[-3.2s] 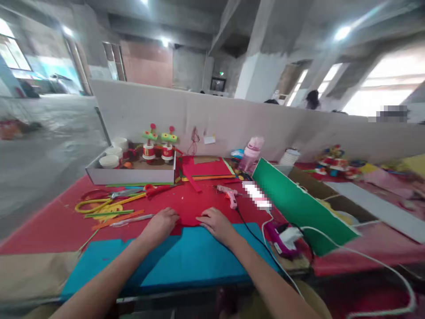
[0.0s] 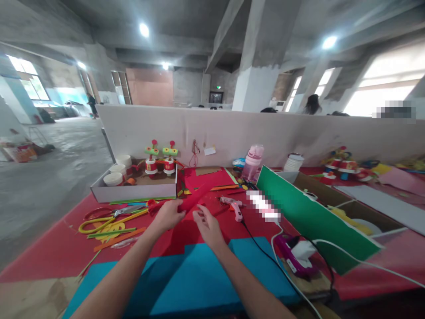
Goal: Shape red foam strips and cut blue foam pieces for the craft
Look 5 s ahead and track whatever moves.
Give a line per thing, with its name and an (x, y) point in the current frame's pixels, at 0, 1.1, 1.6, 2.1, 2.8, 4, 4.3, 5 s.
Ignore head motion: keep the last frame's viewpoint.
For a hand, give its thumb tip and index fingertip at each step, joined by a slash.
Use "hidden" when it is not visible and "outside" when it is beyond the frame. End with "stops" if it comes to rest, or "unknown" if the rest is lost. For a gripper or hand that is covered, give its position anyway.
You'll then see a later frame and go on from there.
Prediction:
long red foam strip: (189, 203) (196, 235) (202, 243) (202, 251) (197, 257) (192, 260) (190, 260) (188, 257)
left hand: (184, 211)/(184, 213) (194, 206)/(190, 212) (183, 203)/(185, 191) (179, 209)/(178, 207) (179, 201)/(177, 202) (182, 201)/(179, 202) (176, 194)/(175, 195) (186, 200)/(184, 208)
right hand: (195, 211)/(195, 208) (193, 200)/(184, 203) (188, 205)/(184, 211) (181, 213)/(180, 223) (180, 208)/(175, 216) stops

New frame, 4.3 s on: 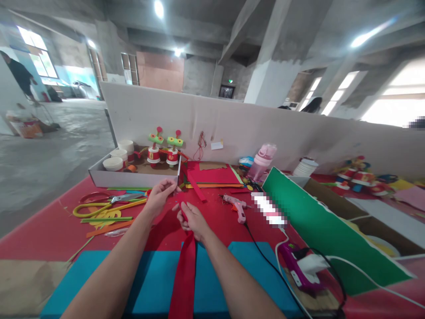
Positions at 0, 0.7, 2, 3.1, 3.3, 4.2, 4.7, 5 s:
long red foam strip: (187, 259) (185, 256) (187, 245) (183, 228) (183, 233) (192, 237) stops
left hand: (177, 186)/(177, 188) (188, 195)/(184, 202) (181, 188)/(179, 195) (170, 181)/(170, 185) (174, 183)/(173, 188) (187, 198)/(183, 205) (180, 190)/(176, 198) (173, 183)/(175, 190)
right hand: (181, 202)/(176, 210) (182, 201)/(177, 209) (178, 204)/(173, 214) (173, 209)/(164, 221) (173, 210)/(168, 217) (183, 200)/(179, 208) (179, 204)/(174, 215) (180, 204)/(175, 214)

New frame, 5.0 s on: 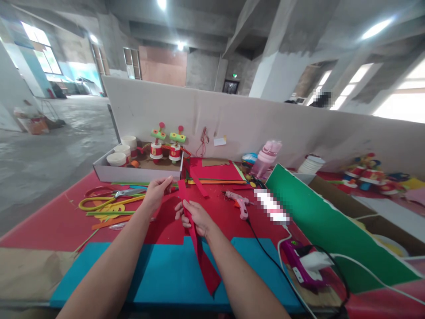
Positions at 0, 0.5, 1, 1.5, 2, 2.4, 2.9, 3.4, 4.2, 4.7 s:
long red foam strip: (194, 234) (189, 226) (189, 219) (189, 221) (190, 218) (186, 209) (182, 200) (189, 212) (180, 197) (183, 191)
left hand: (175, 179)/(177, 185) (183, 185)/(179, 193) (185, 190)/(181, 197) (182, 186)/(177, 193) (168, 175)/(171, 182) (187, 189)/(183, 195) (181, 183)/(179, 189) (190, 192)/(186, 200) (180, 182)/(178, 187) (187, 192)/(182, 198)

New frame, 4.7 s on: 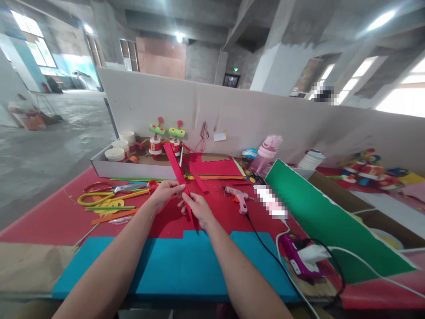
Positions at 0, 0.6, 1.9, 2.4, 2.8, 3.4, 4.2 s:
long red foam strip: (183, 186) (184, 185) (173, 174) (170, 171) (166, 168) (167, 167) (163, 163)
left hand: (186, 187)/(181, 193) (189, 190)/(184, 195) (181, 179)/(177, 185) (178, 177)/(176, 181) (176, 175)/(175, 179) (178, 176)/(176, 180) (182, 180)/(176, 187)

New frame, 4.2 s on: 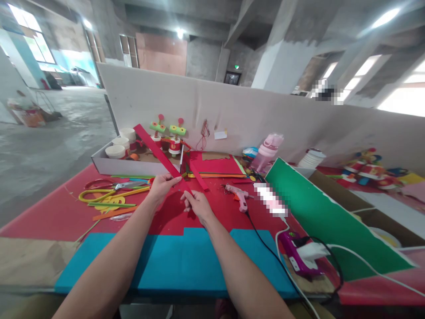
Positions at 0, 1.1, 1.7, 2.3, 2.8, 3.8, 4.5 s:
long red foam strip: (164, 160) (167, 164) (169, 165) (165, 164) (173, 164) (173, 162) (186, 163)
left hand: (183, 177)/(177, 184) (187, 180)/(182, 186) (190, 181)/(184, 188) (190, 180)/(183, 189) (192, 183)/(188, 189) (192, 184)/(187, 190) (192, 187)/(187, 191)
right hand: (184, 189)/(182, 199) (189, 187)/(188, 192) (189, 188)/(190, 187) (192, 188)/(191, 184) (193, 187)/(193, 190) (193, 185)/(190, 191) (187, 190)/(187, 195)

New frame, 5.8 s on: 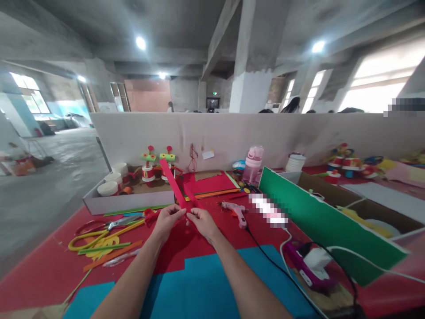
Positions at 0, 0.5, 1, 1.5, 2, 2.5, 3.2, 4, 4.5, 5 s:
long red foam strip: (174, 185) (174, 190) (177, 191) (171, 194) (173, 203) (173, 209) (173, 193) (173, 213) (177, 212) (202, 184)
left hand: (186, 210)/(184, 214) (185, 210)/(181, 215) (189, 215)/(187, 219) (184, 210)/(179, 215) (174, 203)/(171, 208) (155, 198)/(152, 201) (188, 213)/(194, 214) (158, 195)/(168, 195) (133, 193)/(147, 194) (193, 215)/(192, 226)
right hand: (186, 212)/(187, 219) (184, 218)/(186, 225) (186, 213)/(190, 224) (185, 216)/(188, 225) (187, 219)/(190, 227) (191, 223)/(194, 232) (185, 215)/(187, 224) (189, 228)/(194, 237) (195, 223)/(198, 232) (191, 207)/(182, 208)

